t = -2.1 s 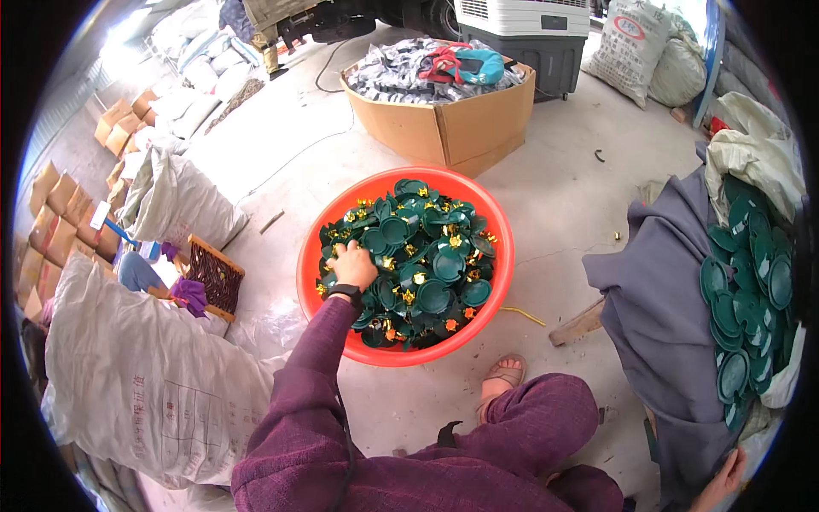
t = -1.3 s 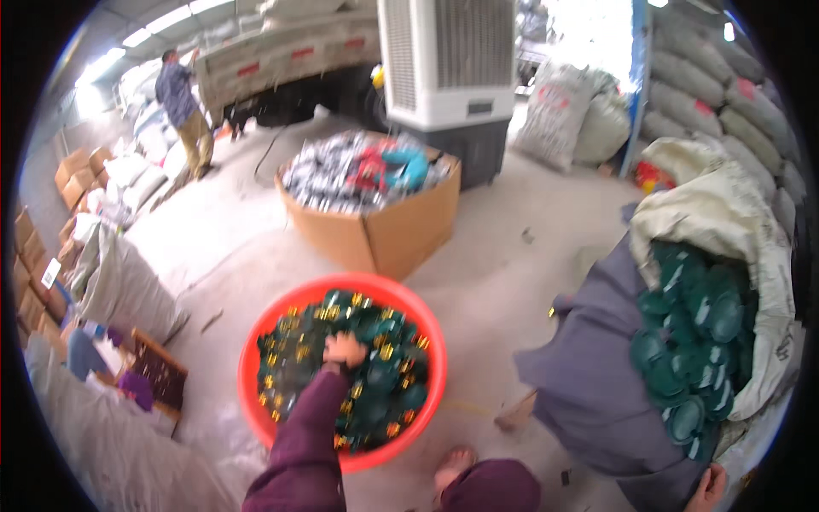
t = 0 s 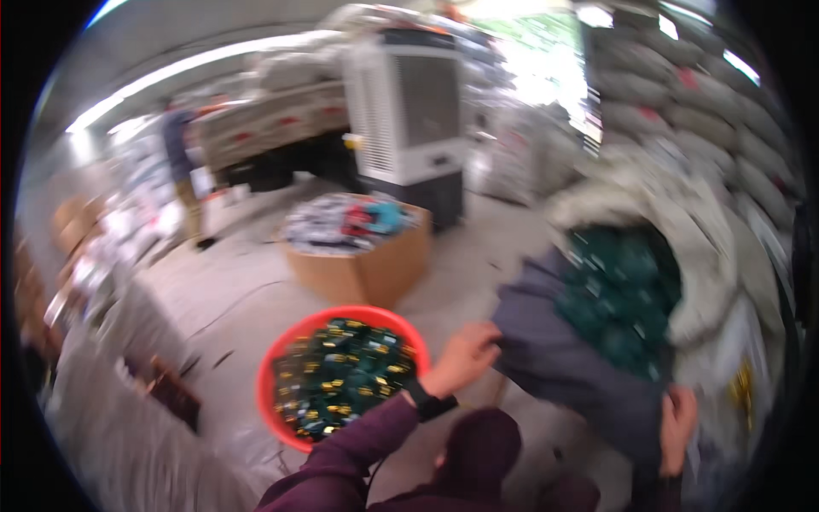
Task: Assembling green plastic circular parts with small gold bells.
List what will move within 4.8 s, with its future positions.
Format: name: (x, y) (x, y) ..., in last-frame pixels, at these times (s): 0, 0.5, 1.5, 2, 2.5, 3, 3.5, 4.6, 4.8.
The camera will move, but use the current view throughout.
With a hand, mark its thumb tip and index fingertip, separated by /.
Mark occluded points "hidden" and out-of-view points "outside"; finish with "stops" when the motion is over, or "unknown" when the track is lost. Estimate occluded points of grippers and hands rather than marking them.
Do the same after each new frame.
green plastic disc: hidden hidden (613, 339) (602, 331) (615, 359) (599, 402) (574, 401) hidden hidden
small gold bell: hidden hidden hidden hidden (694, 390) (609, 418) (592, 411) hidden hidden
right hand: (667, 401)/(670, 394) (732, 398)/(731, 394) (711, 391)/(717, 382) (715, 396)/(717, 388) (690, 391)/(694, 382) (607, 420)/(609, 406) (585, 419)/(590, 401) (744, 406)/(746, 402) (745, 406)/(748, 401)

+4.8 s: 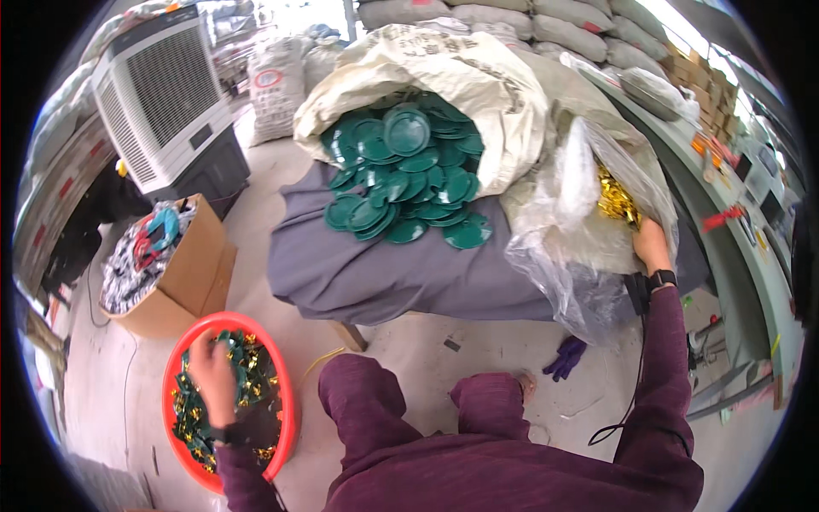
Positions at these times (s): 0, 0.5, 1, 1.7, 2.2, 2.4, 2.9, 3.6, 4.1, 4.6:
green plastic disc: hidden hidden (346, 182) (341, 167) (334, 188) (326, 222) (414, 323) (398, 339) hidden hidden
small gold bell: hidden hidden hidden hidden (603, 232) (587, 238) (442, 327) (407, 346) hidden hidden
left hand: (218, 345)/(212, 331) (328, 225)/(328, 216) (348, 223)/(350, 197) (353, 207)/(350, 206) (344, 228)/(340, 227) (327, 236)/(320, 238) (419, 343)/(423, 327) (392, 363)/(388, 357) (192, 359)/(178, 344) (347, 232)/(352, 207)
right hand: (640, 232)/(641, 227) (612, 242)/(614, 233) (595, 246)/(595, 237) (593, 240)/(595, 228) (598, 234)/(601, 223) (587, 247)/(587, 235) (441, 340)/(437, 318) (415, 349)/(413, 345) (613, 222)/(617, 204) (615, 232)/(619, 216)

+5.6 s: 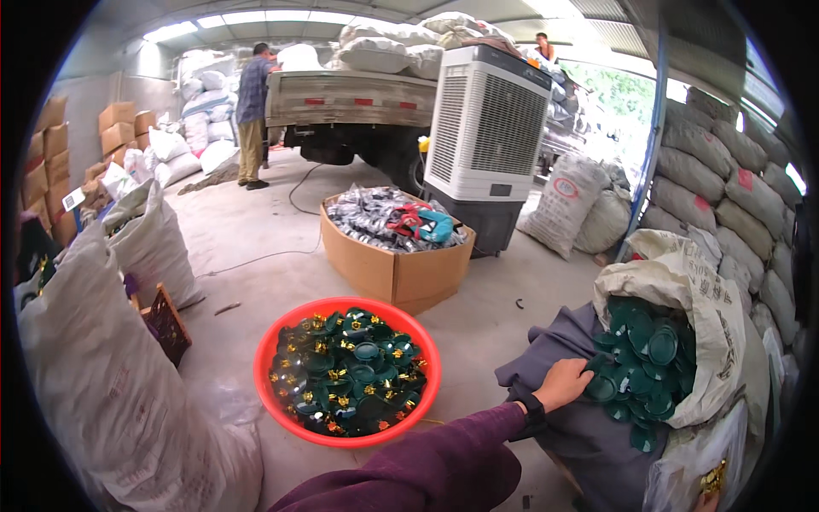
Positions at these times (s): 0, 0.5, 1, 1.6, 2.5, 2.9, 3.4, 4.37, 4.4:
green plastic disc: (594, 367) (591, 362) (588, 393) (588, 469) (563, 428) (570, 473) (567, 472) (244, 255) (201, 243)
small gold bell: hidden hidden (663, 479) (602, 482) (563, 440) (574, 486) (572, 484) (250, 248) (206, 236)
left hand: (591, 371)/(581, 374) (587, 370)/(580, 371) (584, 401)/(582, 406) (575, 485)/(576, 484) (549, 441)/(560, 437) (555, 489)/(560, 483) (543, 494)/(552, 487) (251, 282)/(255, 277) (216, 273)/(220, 268)
right hand: (708, 490)/(716, 484) (697, 491)/(708, 487) (659, 485)/(669, 468) (597, 487)/(605, 474) (590, 489)/(613, 466) (564, 495)/(585, 478) (563, 487)/(569, 482) outside outside

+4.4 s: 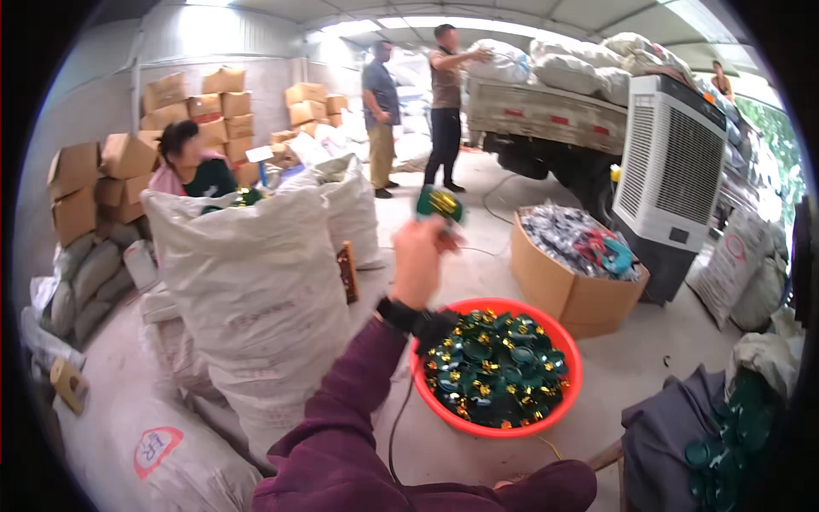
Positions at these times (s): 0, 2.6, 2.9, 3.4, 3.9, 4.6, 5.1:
green plastic disc: hidden (709, 425) (705, 425) (702, 432) (693, 434) outside outside
left hand: (444, 234)/(448, 232) (704, 431)/(695, 433) (701, 431)/(694, 431) (695, 439)/(694, 434) (692, 437)/(691, 442) outside outside

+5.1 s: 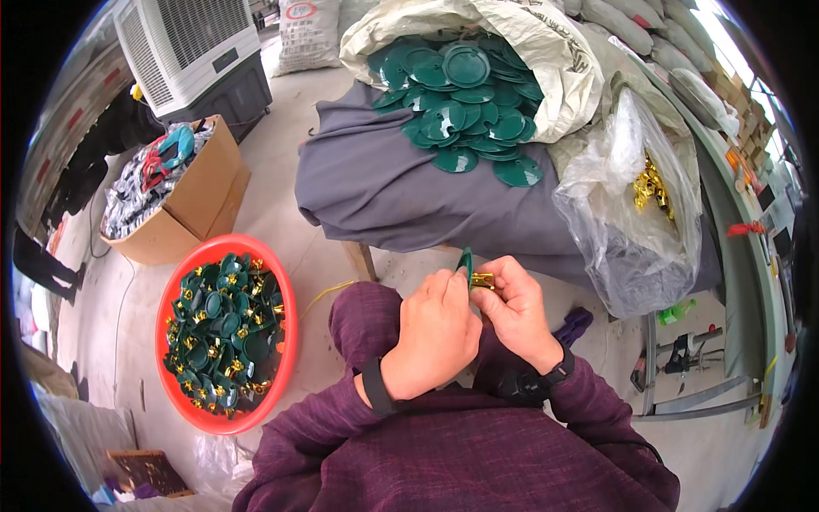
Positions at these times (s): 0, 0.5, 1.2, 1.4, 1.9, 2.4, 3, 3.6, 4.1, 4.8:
green plastic disc: (466, 269) (446, 281) (445, 283) (430, 281) (393, 296) (406, 286) hidden hidden hidden hidden
small gold bell: (482, 280) (450, 305) (460, 289) (443, 304) (408, 303) (422, 291) hidden hidden hidden hidden
left hand: (462, 309)/(469, 278) (444, 312)/(458, 287) (443, 316)/(445, 302) (433, 317)/(432, 302) (398, 319)/(400, 315) (412, 323)/(409, 312) unknown
right hand: (477, 289)/(481, 275) (462, 287)/(458, 298) (454, 297)/(457, 292) (446, 285)/(441, 295) (418, 313)/(407, 288) (418, 302)/(424, 294) (430, 338)/(441, 337) (544, 271)/(538, 259) (663, 200)/(666, 184) (631, 176)/(629, 156)

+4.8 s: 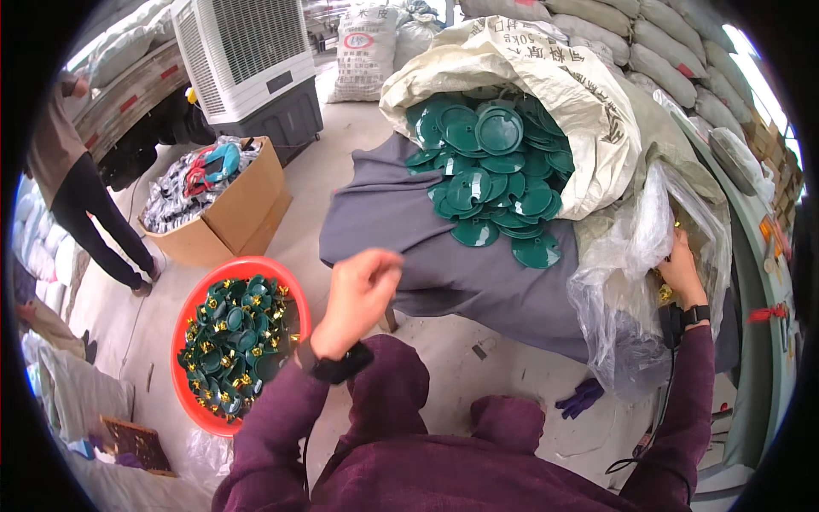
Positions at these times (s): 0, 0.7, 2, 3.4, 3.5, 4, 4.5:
green plastic disc: hidden (476, 177) (475, 316) (271, 308) (240, 317) hidden hidden
small gold bell: hidden hidden (532, 338) (277, 298) (245, 306) hidden hidden
left hand: (396, 275)/(402, 263) (467, 195)/(461, 175) (478, 332)/(480, 323) (277, 316)/(277, 311) (255, 329)/(254, 322) (397, 238)/(398, 210) (432, 208)/(431, 206)
right hand: (661, 252)/(661, 230) (681, 264)/(683, 255) (528, 345)/(526, 324) (493, 350)/(486, 339) (516, 350)/(509, 340) (565, 360)/(561, 344) (660, 295)/(666, 277)

